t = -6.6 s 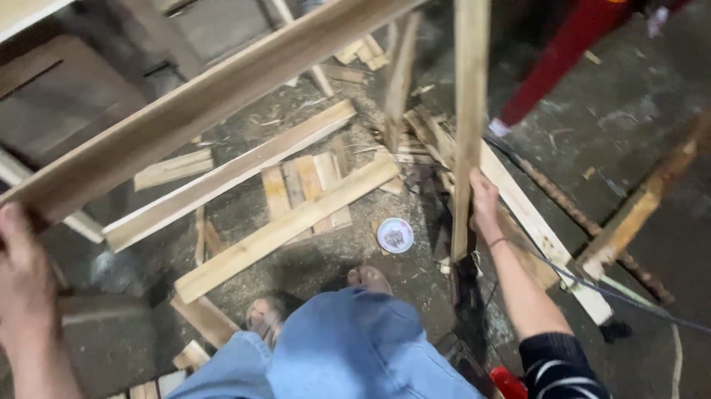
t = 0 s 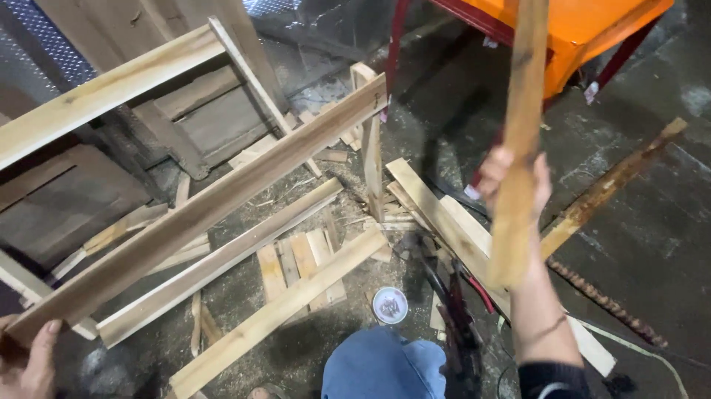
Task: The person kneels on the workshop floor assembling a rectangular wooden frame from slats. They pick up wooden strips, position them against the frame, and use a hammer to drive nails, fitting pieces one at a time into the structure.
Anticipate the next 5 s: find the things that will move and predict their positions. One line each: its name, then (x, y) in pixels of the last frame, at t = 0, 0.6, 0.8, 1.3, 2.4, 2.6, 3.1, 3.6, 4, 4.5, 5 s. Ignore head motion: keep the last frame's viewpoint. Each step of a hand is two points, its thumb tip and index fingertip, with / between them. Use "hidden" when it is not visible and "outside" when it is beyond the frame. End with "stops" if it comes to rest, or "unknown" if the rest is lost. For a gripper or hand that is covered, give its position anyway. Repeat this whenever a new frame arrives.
U-shaped wooden frame: (206, 208) (216, 216) (212, 214) (202, 213) (204, 207) (204, 212) (211, 224) (225, 213) (203, 227) (211, 218) (192, 227)
long dark brown wooden strip: (527, 78) (443, 87) (462, 68) (311, 101) (314, 259) (306, 255) (299, 251) (304, 252) (306, 255) stops
left hand: (52, 328)/(24, 322) (69, 318)/(35, 327) (72, 316)/(31, 320) (64, 318)/(33, 309) (32, 320)/(31, 302) (37, 320)/(34, 303) (57, 331)/(38, 306) (48, 336)/(38, 309) (45, 335)/(28, 316) (39, 333)/(33, 310) (40, 334)/(30, 307)
right hand: (536, 156)/(500, 149) (414, 216)/(420, 192) (437, 211)/(458, 185) (424, 205)/(441, 191) (331, 256)/(318, 245) (316, 245)/(306, 242) (307, 243)/(303, 241) (305, 243)/(308, 241) (314, 236)/(314, 242) (311, 243)/(310, 244) (311, 234)/(299, 238)

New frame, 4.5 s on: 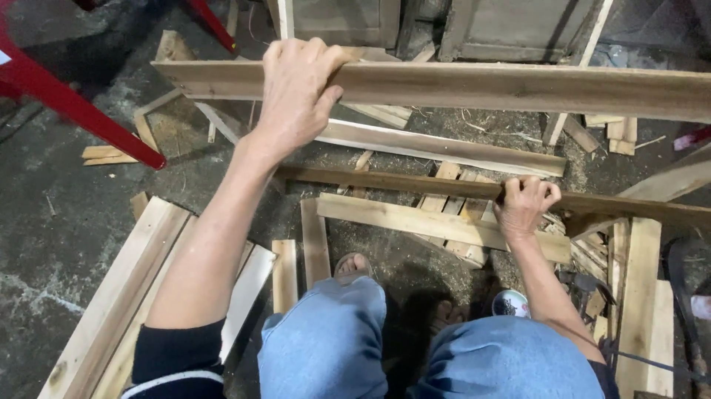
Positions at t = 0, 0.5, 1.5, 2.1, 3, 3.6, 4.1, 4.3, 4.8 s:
U-shaped wooden frame: (444, 86) (425, 82) (461, 93) (449, 92) (449, 97) (448, 80) (410, 17) (423, 33) (433, 71)
long dark brown wooden strip: (489, 191) (490, 189) (484, 190) (483, 189) (481, 190) (489, 183) (467, 181) (476, 177) (481, 181)
left hand: (336, 82)/(355, 58) (342, 83)/(361, 53) (340, 94)/(353, 67) (339, 93)/(348, 67) (229, 98)/(211, 64) (247, 127)/(178, 122) (255, 129)/(244, 122) (253, 143)/(248, 138) (248, 145)/(244, 143)
right hand: (504, 182)/(508, 184) (517, 176)/(508, 171) (504, 174)/(511, 171) (502, 170)/(506, 169) (515, 183)/(506, 176) (501, 172)/(510, 175) (507, 183)/(512, 181) (513, 173)/(515, 172) (513, 174)/(511, 162)

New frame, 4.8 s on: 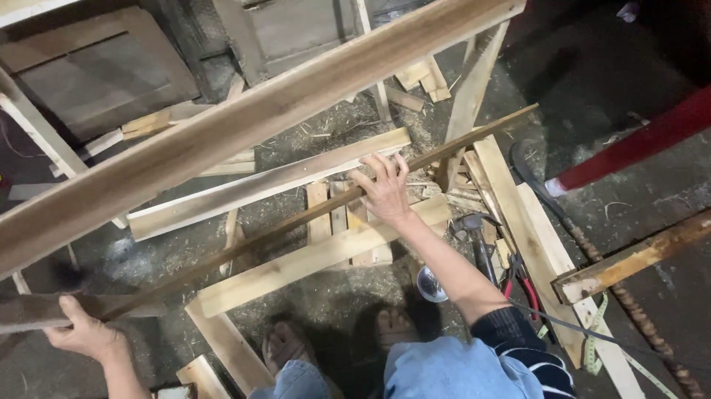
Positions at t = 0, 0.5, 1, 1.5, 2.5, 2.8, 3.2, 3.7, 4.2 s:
U-shaped wooden frame: (233, 127) (273, 139) (292, 147) (293, 148) (255, 171) (268, 156) (259, 175) (254, 177) (272, 159)
long dark brown wooden strip: (339, 201) (344, 210) (343, 220) (350, 210) (380, 211) (385, 208) (379, 215) (373, 220) (331, 233)
left hand: (68, 301)/(60, 301) (72, 305)/(62, 311) (75, 302)/(71, 306) (74, 296)/(77, 310) (113, 326)/(92, 318) (164, 314)/(158, 308) (192, 310)/(196, 283) (169, 325)/(157, 314) (101, 348)/(56, 348)
right hand: (362, 180)/(353, 173) (421, 186)/(482, 164) (493, 169)/(484, 168) (497, 154)/(480, 154) (482, 168)/(475, 144) (485, 167)/(486, 151) (487, 171)/(476, 146) (485, 170)/(473, 145) (485, 165)/(483, 147)

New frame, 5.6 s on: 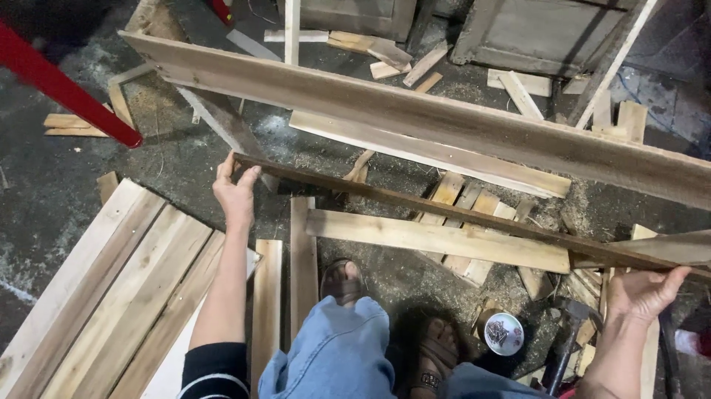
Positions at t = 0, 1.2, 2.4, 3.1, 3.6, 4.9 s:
U-shaped wooden frame: (417, 116) (393, 109) (401, 119) (393, 131) (398, 131) (424, 62)
long dark brown wooden strip: (467, 215) (454, 212) (463, 219) (462, 220) (465, 221) (433, 214)
left hand: (258, 171)/(235, 151) (261, 174)/(230, 153) (266, 174)/(244, 153) (258, 177)/(246, 164) (258, 177)/(247, 168) (223, 181)/(221, 185)
right hand: (682, 268)/(672, 261) (674, 260)/(665, 246) (672, 267)/(662, 250) (670, 268)/(664, 253) (665, 271)/(653, 251) (611, 228)/(608, 233)

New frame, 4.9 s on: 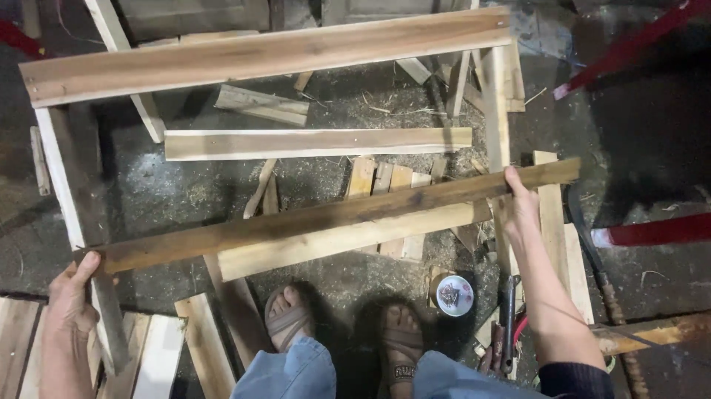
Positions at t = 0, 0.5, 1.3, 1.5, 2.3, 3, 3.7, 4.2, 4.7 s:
U-shaped wooden frame: (272, 55) (275, 94) (276, 100) (280, 100) (304, 125) (277, 116) (271, 111) (270, 105) (272, 100)
long dark brown wooden strip: (344, 213) (342, 203) (346, 202) (356, 200) (431, 138) (536, 191) (548, 232) (521, 251) (550, 287)
left hand: (94, 257)/(96, 261) (117, 254)/(119, 263) (122, 252)/(105, 244) (157, 262)/(128, 238) (156, 170)/(135, 124) (123, 323)/(93, 311) (151, 316)/(121, 306) (141, 319)/(116, 313) (148, 307)/(130, 301)
right hand: (509, 172)/(508, 176) (474, 162)/(475, 173) (474, 166)/(480, 171) (481, 169)/(483, 174) (584, 248)/(565, 238) (594, 314)/(585, 295) (586, 346)/(571, 324) (529, 308)/(524, 300) (508, 205)/(514, 197)

